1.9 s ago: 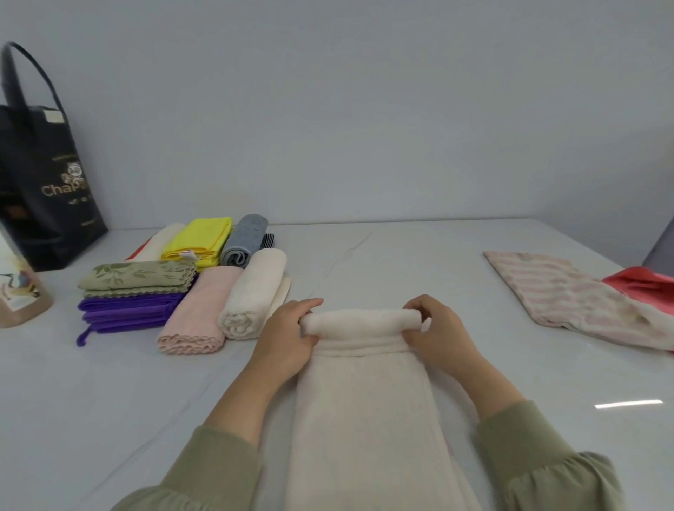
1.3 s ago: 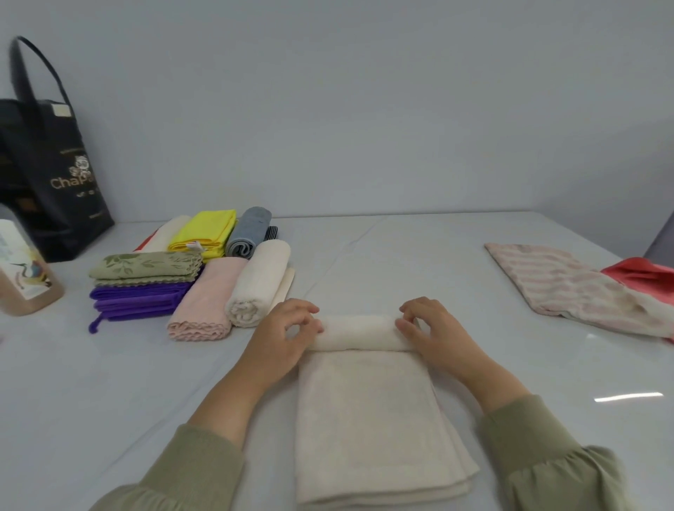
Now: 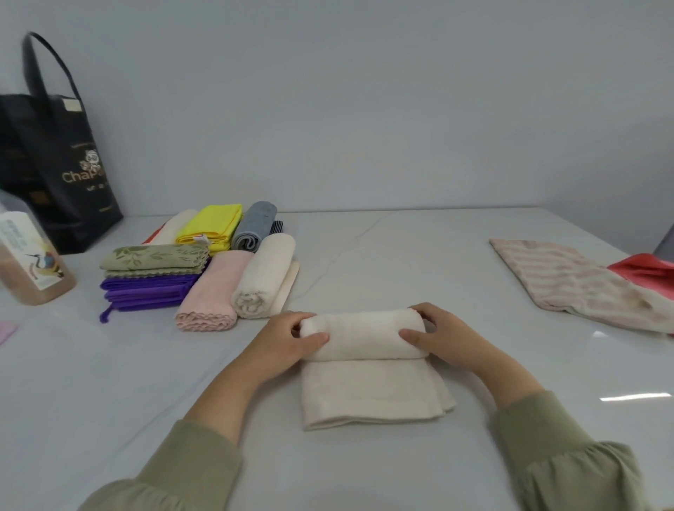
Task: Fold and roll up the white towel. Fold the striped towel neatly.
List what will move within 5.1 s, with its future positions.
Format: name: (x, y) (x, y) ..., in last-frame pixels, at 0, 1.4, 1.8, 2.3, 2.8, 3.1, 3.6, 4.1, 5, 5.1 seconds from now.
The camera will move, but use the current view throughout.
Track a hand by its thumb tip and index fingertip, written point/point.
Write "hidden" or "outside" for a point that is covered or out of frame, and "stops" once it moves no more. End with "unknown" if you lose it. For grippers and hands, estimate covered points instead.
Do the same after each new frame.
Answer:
white towel: (366, 356) (354, 342) (207, 358) (129, 336) (155, 308) (116, 307) stops
pink and white striped towel: (579, 286) (579, 286) (579, 286) (579, 286) (579, 286) (579, 286) (579, 286) (579, 286) (390, 296) (391, 301)
left hand: (329, 335)/(325, 320) (340, 358)/(330, 326) (152, 387)/(170, 343) (83, 326)/(73, 302) (126, 304)/(111, 278) (177, 321)/(174, 286) (349, 315)/(347, 274) (410, 330)/(403, 301) (391, 334)/(387, 318) (393, 335)/(394, 331)
right hand: (399, 332)/(402, 313) (369, 327)/(369, 311) (215, 377)/(227, 348) (131, 349)/(136, 319) (164, 311)/(163, 278) (212, 330)/(210, 303) (395, 309)/(397, 284) (508, 310)/(513, 301) (424, 302)/(433, 297) (426, 302)/(436, 310)

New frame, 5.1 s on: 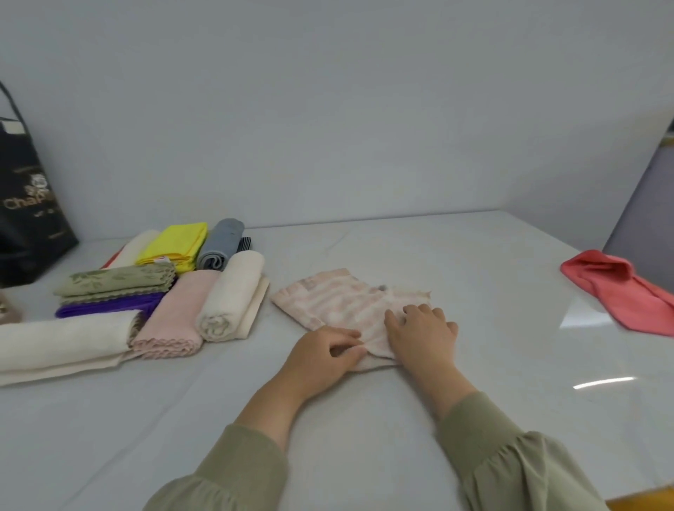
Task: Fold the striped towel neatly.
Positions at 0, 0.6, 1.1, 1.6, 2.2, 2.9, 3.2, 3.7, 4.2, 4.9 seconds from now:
pink and white striped towel: (356, 314) (381, 349) (388, 359) (389, 373) (385, 366) (395, 372) (387, 374) (372, 367) (360, 210) (340, 219)
left hand: (362, 347)/(364, 342) (300, 329)/(290, 326) (309, 330)/(298, 308) (310, 336)/(311, 327) (302, 322)/(307, 319) (329, 321)/(333, 321) (341, 343)/(324, 341) (323, 311)/(307, 315) (251, 147)/(244, 151) outside
right hand: (393, 310)/(405, 318) (418, 327)/(401, 321) (363, 322)/(383, 307) (383, 321)/(389, 331) (401, 327)/(390, 269) (345, 351)/(349, 354) (362, 334)/(376, 339) (375, 317)/(377, 316) (431, 106)/(408, 92) (477, 29)/(515, 33)

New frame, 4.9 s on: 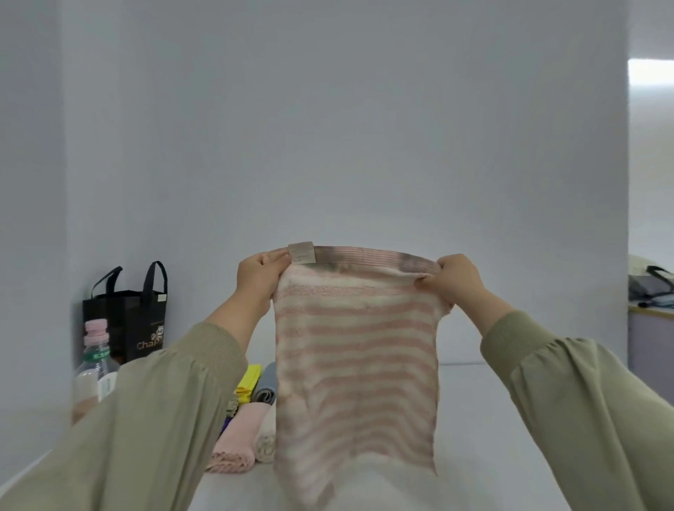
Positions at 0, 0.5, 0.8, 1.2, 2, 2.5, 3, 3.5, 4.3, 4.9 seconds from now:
pink and white striped towel: (358, 363) (316, 395) (267, 422) (319, 403) (352, 362) (364, 405) (366, 393) (376, 426) (389, 491) outside
left hand: (291, 256)/(289, 256) (273, 250)/(280, 252) (318, 250)/(323, 259) (292, 231)/(299, 235) (260, 265)/(267, 268) (288, 306)/(294, 309) (311, 358)/(314, 357) (321, 450)/(325, 439) (308, 455)/(314, 442) (320, 431)/(322, 437)
right hand: (418, 282)/(432, 285) (452, 283)/(437, 284) (355, 336)/(353, 301) (322, 333)/(330, 331) (436, 243)/(438, 259) (430, 301)/(428, 309) (427, 354)/(422, 355) (456, 433)/(454, 422) (385, 463)/(400, 481) (422, 459)/(425, 456)

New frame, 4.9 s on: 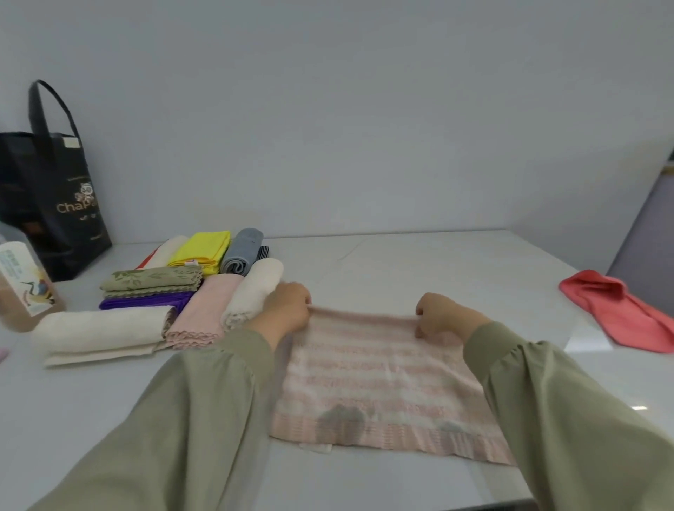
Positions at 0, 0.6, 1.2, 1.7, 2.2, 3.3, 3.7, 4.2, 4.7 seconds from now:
pink and white striped towel: (390, 381) (372, 311) (394, 368) (384, 365) (385, 365) (372, 431) (375, 411) (379, 405) (380, 394)
left hand: (303, 305)/(306, 311) (289, 332)/(302, 334) (290, 336)/(299, 328) (300, 339)/(296, 331) (295, 344)/(302, 335) (298, 333)/(291, 320) (309, 326)/(302, 306) (313, 310)/(313, 310) (304, 302)/(310, 304)
right hand: (419, 331)/(424, 328) (443, 329)/(429, 322) (371, 323)/(358, 320) (317, 316)/(314, 317) (318, 303)/(319, 294) (362, 349)/(365, 322) (371, 330)/(382, 307) (400, 312)/(405, 310) (417, 301)/(412, 305)

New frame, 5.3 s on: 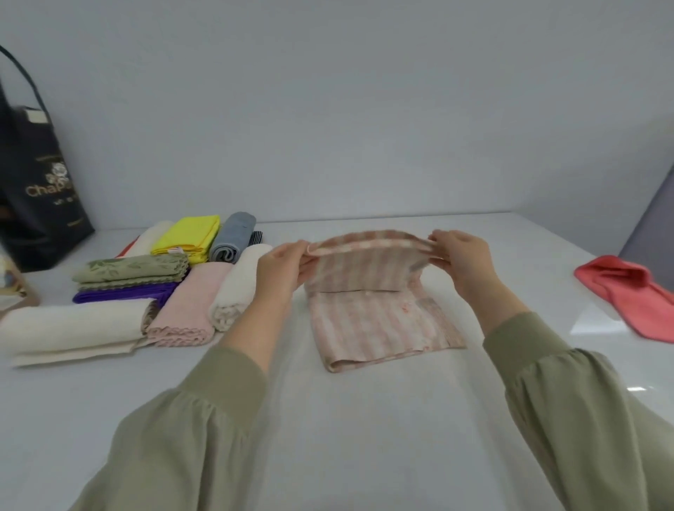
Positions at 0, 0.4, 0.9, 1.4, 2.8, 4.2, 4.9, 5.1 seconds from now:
pink and white striped towel: (376, 300) (386, 324) (372, 291) (380, 303) (377, 326) (382, 316) (375, 328) (366, 339)
left hand: (309, 249)/(316, 248) (333, 312)/(336, 306) (303, 204)/(309, 195) (315, 271)/(325, 270) (320, 334)/(337, 336) (311, 331)/(317, 328) (317, 317)/(315, 340) (335, 341)/(329, 318)
right hand: (432, 239)/(428, 241) (444, 300)/(440, 295) (421, 209)/(416, 202) (431, 257)/(428, 254) (412, 330)/(395, 323) (408, 358)/(394, 353) (366, 377)/(341, 373) (379, 324)/(361, 306)

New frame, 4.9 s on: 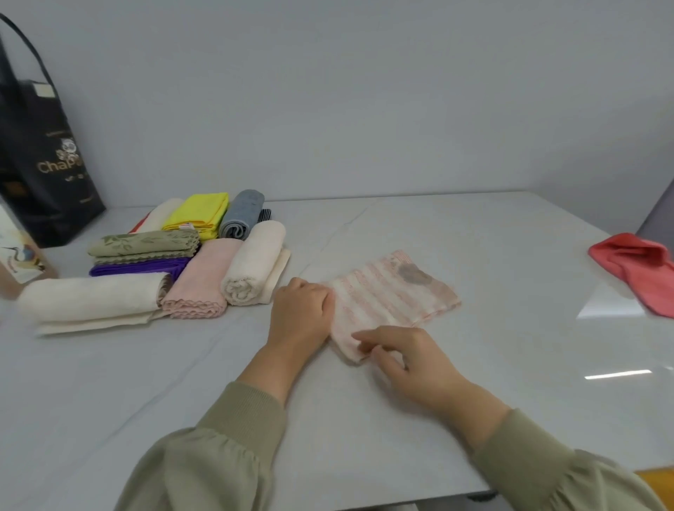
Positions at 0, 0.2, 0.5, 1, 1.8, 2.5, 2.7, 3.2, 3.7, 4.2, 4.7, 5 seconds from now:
pink and white striped towel: (385, 301) (376, 313) (378, 314) (386, 327) (379, 337) (374, 335) (369, 331) (365, 318) (357, 324) (361, 329) stops
left hand: (328, 291)/(325, 313) (345, 315)/(339, 293) (344, 319)/(334, 287) (316, 287)/(320, 281) (339, 311)/(329, 288) (333, 309)/(331, 306) (322, 304)/(326, 301) (322, 290)/(325, 289) (318, 312)/(323, 269) (334, 299)/(332, 282) (355, 331)/(357, 290) (352, 332)/(356, 293)
right hand: (376, 347)/(352, 343) (389, 298)/(371, 280) (369, 293)/(366, 274) (420, 308)/(429, 318) (398, 303)/(408, 302) (403, 298)/(405, 306) (406, 300)/(404, 306) (403, 274)/(395, 283) (397, 309)/(385, 299) (411, 327)/(383, 302) (399, 317)/(386, 296) (407, 308)/(399, 308)

